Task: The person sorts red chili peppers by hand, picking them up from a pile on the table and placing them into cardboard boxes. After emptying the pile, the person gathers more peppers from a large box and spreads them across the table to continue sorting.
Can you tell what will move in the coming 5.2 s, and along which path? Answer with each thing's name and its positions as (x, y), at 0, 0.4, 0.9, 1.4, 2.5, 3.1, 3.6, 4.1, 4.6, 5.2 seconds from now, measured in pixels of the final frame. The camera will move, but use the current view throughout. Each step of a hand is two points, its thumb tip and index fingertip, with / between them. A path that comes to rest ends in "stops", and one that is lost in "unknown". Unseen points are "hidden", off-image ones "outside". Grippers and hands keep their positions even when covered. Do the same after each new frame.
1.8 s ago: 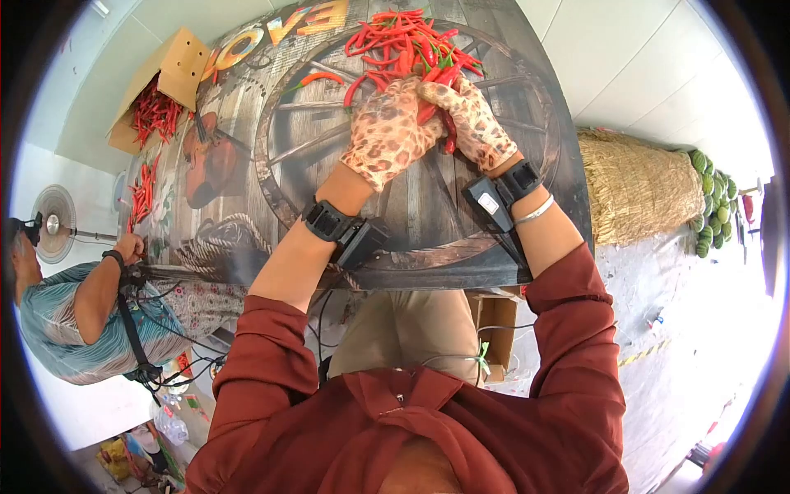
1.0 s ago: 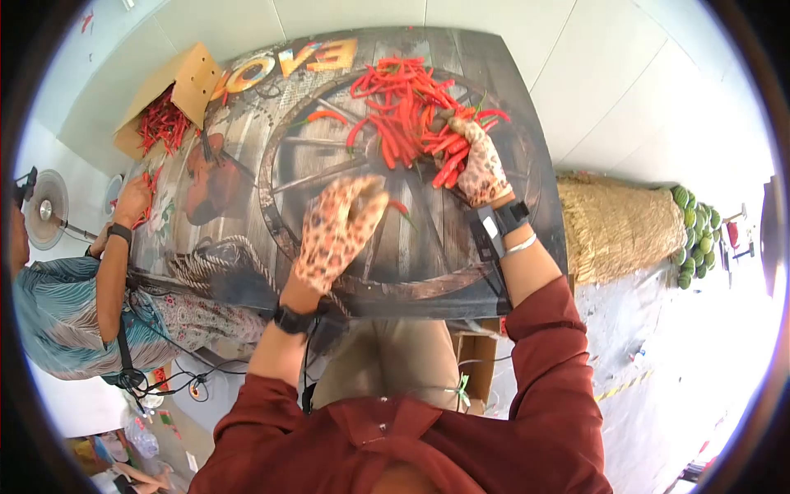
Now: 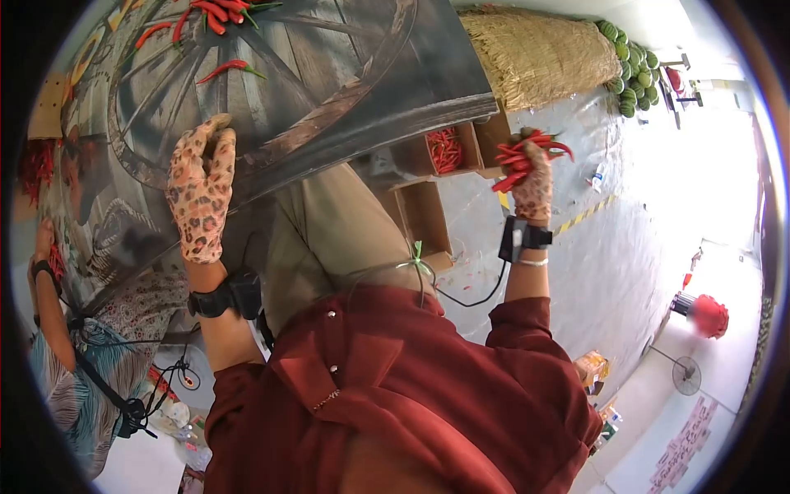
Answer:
bunch of red chili peppers: (523, 157) (479, 142) hidden hidden hidden hidden hidden hidden hidden hidden
bunch of red chili peppers: hidden hidden hidden hidden hidden hidden hidden hidden (155, 5) (176, 7)
left hand: (225, 141)/(223, 122) (224, 143)/(219, 124) (227, 136)/(222, 120) (228, 80)/(236, 54) (181, 23)/(174, 18) outside outside outside outside (176, 4)/outside
right hand: (528, 143)/(526, 134) (468, 134)/(473, 130) (475, 136)/(477, 130) outside outside outside outside outside outside outside

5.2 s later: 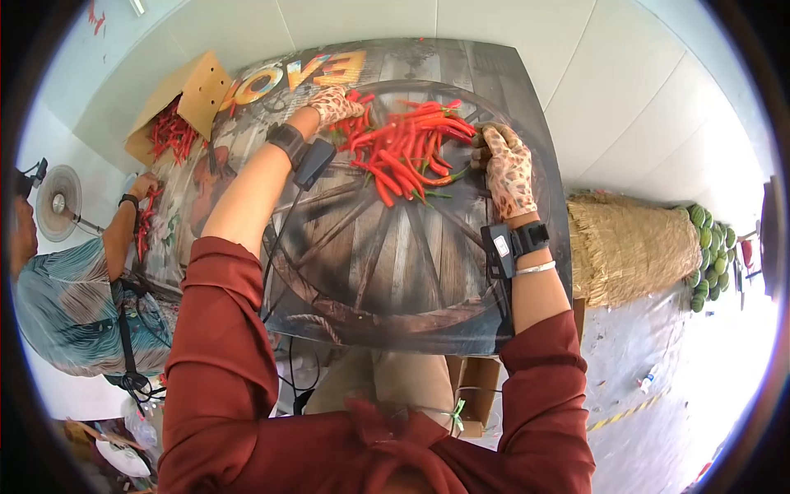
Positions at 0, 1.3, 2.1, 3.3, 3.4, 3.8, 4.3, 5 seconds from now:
bunch of red chili peppers: (353, 115) (355, 88) (354, 148) (309, 135) (309, 134) (292, 144) (306, 148) (387, 154)
long red chili pepper: hidden hidden hidden (326, 268) (326, 268) (352, 220) (388, 159) hidden
left hand: (355, 115)/(351, 103) (370, 82)/(369, 85) (366, 162)/(360, 128) (303, 134)/(315, 120) (310, 128)/(321, 116) (280, 122)/(292, 119) (297, 128)/(320, 125) (392, 168)/(384, 135)
right hand: (487, 130)/(480, 127) (486, 131)/(478, 129) (483, 133)/(476, 129) (479, 131)/(469, 128) (461, 136)/(451, 133) (304, 283)/(301, 261) (387, 148)/(373, 143) (379, 168)/(389, 140)

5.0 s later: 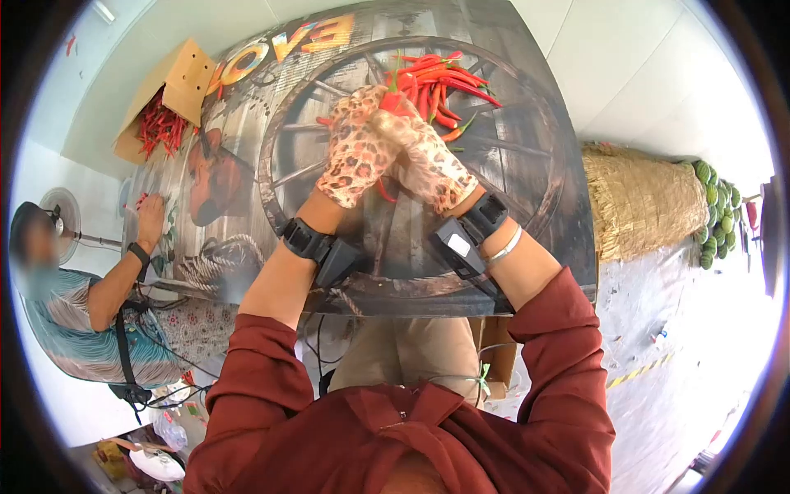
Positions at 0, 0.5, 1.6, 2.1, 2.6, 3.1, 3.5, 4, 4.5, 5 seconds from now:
bunch of red chili peppers: (390, 109) (396, 123) (633, 320) (567, 287) hidden hidden hidden hidden hidden hidden
left hand: (397, 124)/(385, 90) (401, 127)/(386, 88) (401, 274)/(411, 258) (401, 268)/(407, 256) (402, 267)/(406, 259) (394, 275)/(397, 263) (398, 277)/(402, 263) (326, 129)/(336, 109) (374, 131)/(373, 113) (384, 149)/(385, 125)
right hand: (385, 122)/(390, 95) (387, 115)/(385, 106) (651, 313)/(638, 295) (561, 286)/(570, 285) (593, 262)/(588, 263) (614, 89)/(590, 102) (544, 75)/(526, 85) (526, 71)/(510, 79) stops

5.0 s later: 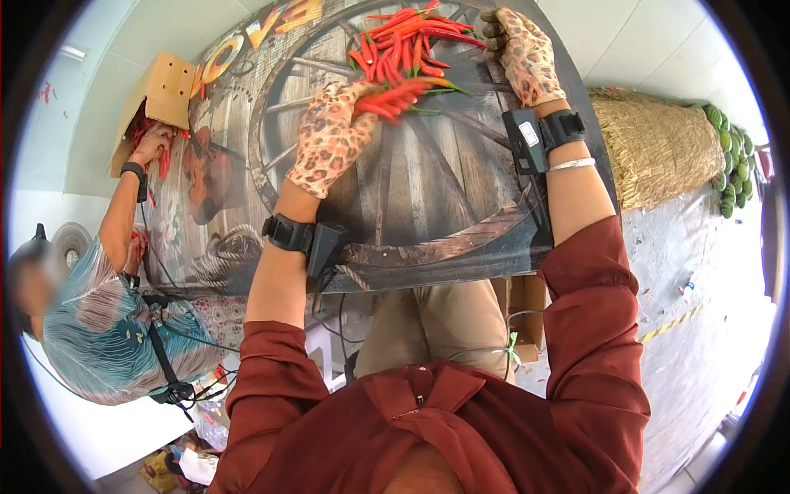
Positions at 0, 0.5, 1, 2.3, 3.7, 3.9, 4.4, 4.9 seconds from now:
bunch of red chili peppers: (385, 103) (354, 126) (369, 122) (381, 140) (389, 149) (387, 140) (337, 82) (308, 93)
left hand: (369, 112)/(366, 87) (317, 163)/(314, 131) (367, 120)/(367, 79) (359, 149)/(363, 111) (389, 170)/(371, 145) (380, 160)/(365, 138) (351, 94)/(347, 73) (298, 83)/(303, 78)
right hand: (505, 11)/(491, 17) (502, 11)/(489, 15) (497, 15)/(482, 14) (492, 17)/(479, 17) (488, 20)/(473, 17) (486, 20)/(474, 17) (484, 21)/(474, 19) (453, 32)/(464, 14)

